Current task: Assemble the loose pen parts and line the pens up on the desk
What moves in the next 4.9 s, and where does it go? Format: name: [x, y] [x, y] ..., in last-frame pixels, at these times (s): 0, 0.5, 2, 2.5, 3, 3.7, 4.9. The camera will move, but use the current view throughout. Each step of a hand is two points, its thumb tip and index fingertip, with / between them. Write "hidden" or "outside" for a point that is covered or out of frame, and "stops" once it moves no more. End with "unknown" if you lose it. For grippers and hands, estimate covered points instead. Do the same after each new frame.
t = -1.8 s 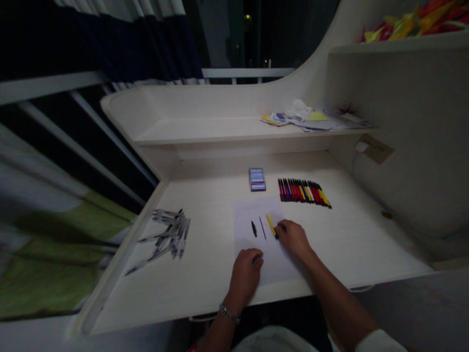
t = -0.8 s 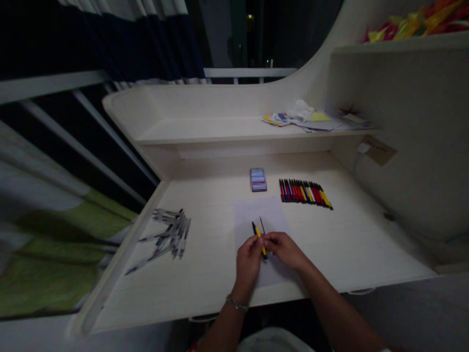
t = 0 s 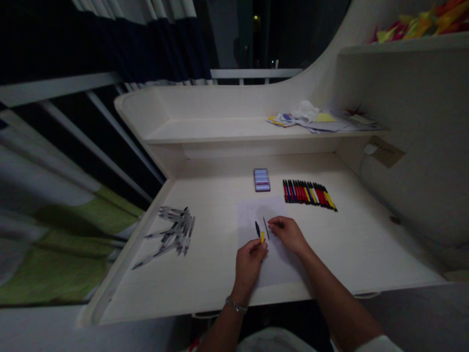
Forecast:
thin ink refill: [266, 228] [266, 227] [268, 219] [266, 230] [262, 229] [255, 230] [261, 229]
right hand: [270, 226]/[268, 225] [268, 233]/[264, 235] [268, 218]/[267, 218] [264, 232]/[264, 234] [264, 234]/[263, 233] [260, 226]/[258, 225] [269, 216]/[266, 214]

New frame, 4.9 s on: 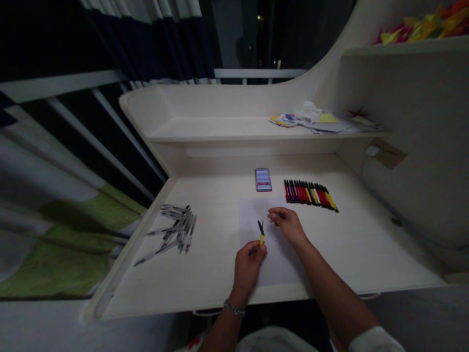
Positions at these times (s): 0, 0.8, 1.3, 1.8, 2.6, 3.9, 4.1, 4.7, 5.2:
yellow pen barrel: [262, 243] [263, 244] [260, 245] [264, 244] [266, 245] [271, 252] stops
black pen tip section: [260, 227] [260, 227] [259, 227] [273, 209] [267, 226] [272, 228] stops
left hand: [266, 247]/[266, 245] [269, 248]/[268, 247] [266, 249]/[265, 247] [270, 249]/[269, 248] [271, 248]/[271, 247] [278, 249]/[275, 249] stops
right hand: [271, 215]/[268, 213] [267, 226]/[265, 218] [261, 227]/[262, 227] [273, 208]/[275, 201] [268, 225]/[267, 219] [272, 224]/[270, 227] [272, 225]/[270, 228] [273, 225]/[268, 227] [270, 227]/[270, 232]

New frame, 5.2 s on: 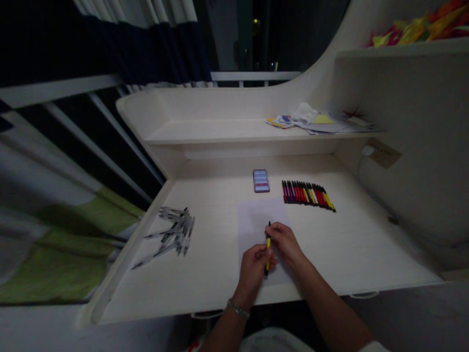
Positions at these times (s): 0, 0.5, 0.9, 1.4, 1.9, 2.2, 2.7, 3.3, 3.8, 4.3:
yellow pen barrel: [268, 252] [268, 249] [260, 239] [285, 223] [297, 223] [298, 222] [298, 223] [280, 210] [277, 213] [278, 213]
black pen tip section: [269, 230] [270, 231] [242, 224] [271, 233] [284, 243] [284, 242] [284, 242] [263, 210] stops
left hand: [274, 249]/[272, 250] [275, 249]/[273, 251] [263, 235]/[263, 235] [274, 249]/[272, 241] [271, 255]/[273, 250] [271, 255]/[273, 250] [272, 257]/[273, 250] [257, 246]/[261, 239] stops
right hand: [267, 228]/[268, 232] [267, 227]/[267, 231] [270, 233]/[269, 235] [294, 215]/[291, 218] [302, 212]/[298, 221] [303, 212]/[299, 219] [304, 211]/[298, 219] [279, 200]/[272, 208] [263, 212]/[263, 215] [264, 212]/[264, 215]

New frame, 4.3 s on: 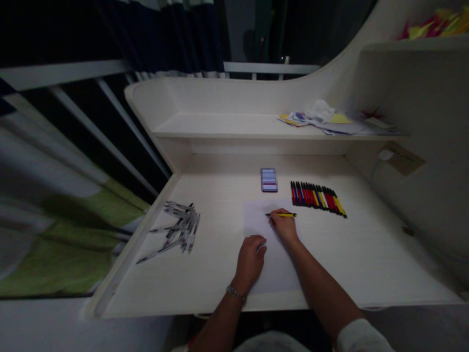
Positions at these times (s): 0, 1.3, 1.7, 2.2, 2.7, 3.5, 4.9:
yellow pen barrel: [287, 215] [303, 234] [290, 247] [347, 215] [304, 227] stops
black pen tip section: [272, 214] [279, 242] [275, 230] [340, 199] [298, 211] stops
left hand: [263, 249]/[268, 243] [285, 248]/[286, 245] [283, 236]/[284, 237] [295, 254]/[294, 249] [291, 257]/[293, 251] [279, 257]/[281, 252] [146, 245]/[143, 253]
right hand: [272, 213]/[272, 216] [320, 224]/[305, 233] [300, 258]/[293, 251] [350, 226]/[347, 222] [306, 236]/[302, 232] [302, 237]/[301, 231] [276, 248]/[274, 239]

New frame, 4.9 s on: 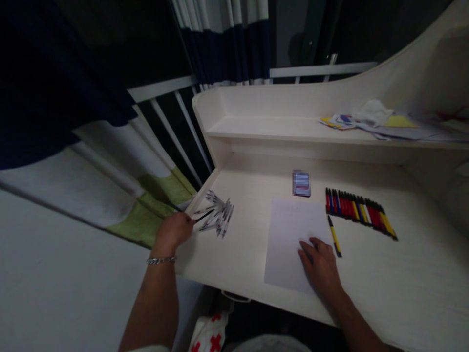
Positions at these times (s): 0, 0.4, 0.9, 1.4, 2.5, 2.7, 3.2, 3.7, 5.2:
black pen barrel: [200, 218] [257, 226] [291, 230] [290, 237] [297, 259] [300, 254] [301, 267] [301, 268] [295, 267]
black pen tip section: [210, 211] [264, 213] [292, 217] [291, 218] [297, 228] [303, 232] [305, 236] [305, 237] [303, 230]
left hand: [193, 221]/[191, 227] [250, 232]/[250, 237] [290, 240]/[287, 244] [287, 242]/[286, 249] [302, 245]/[301, 247] [305, 251]/[303, 251] [311, 253]/[309, 257] [310, 254]/[309, 250] [304, 256]/[302, 248]
right hand: [303, 252]/[301, 242] [303, 251]/[301, 242] [303, 250]/[300, 241] [305, 248]/[301, 243] [298, 229]/[293, 230] [301, 225]/[297, 233] [305, 229]/[300, 232] [307, 229]/[301, 231] [305, 225]/[300, 224]

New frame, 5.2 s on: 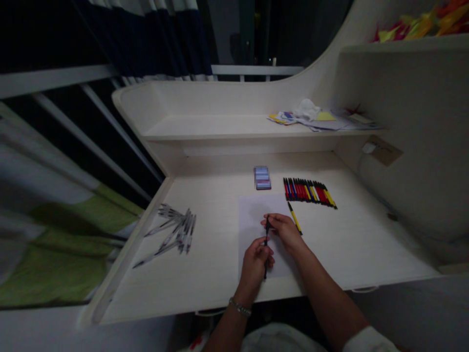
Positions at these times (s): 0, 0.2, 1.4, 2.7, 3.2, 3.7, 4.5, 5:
black pen barrel: [265, 260] [263, 266] [259, 270] [264, 268] [268, 260] [270, 263] [272, 250] [278, 226]
black pen tip section: [267, 223] [268, 215] [258, 226] stops
thin ink refill: [267, 236] [265, 234] [258, 241] [266, 227] stops
left hand: [271, 246]/[270, 239] [269, 250]/[268, 244] [264, 251]/[262, 245] [267, 246]/[262, 241] [269, 239]/[263, 235] [274, 242]/[269, 237] [269, 235]/[267, 232] [268, 262]/[271, 251]
right hand: [268, 217]/[265, 217] [269, 209]/[268, 209] [262, 223]/[264, 228] [266, 227]/[265, 233] [270, 238]/[265, 240] [271, 233]/[270, 235] [272, 245]/[272, 246] [278, 229]/[277, 229]

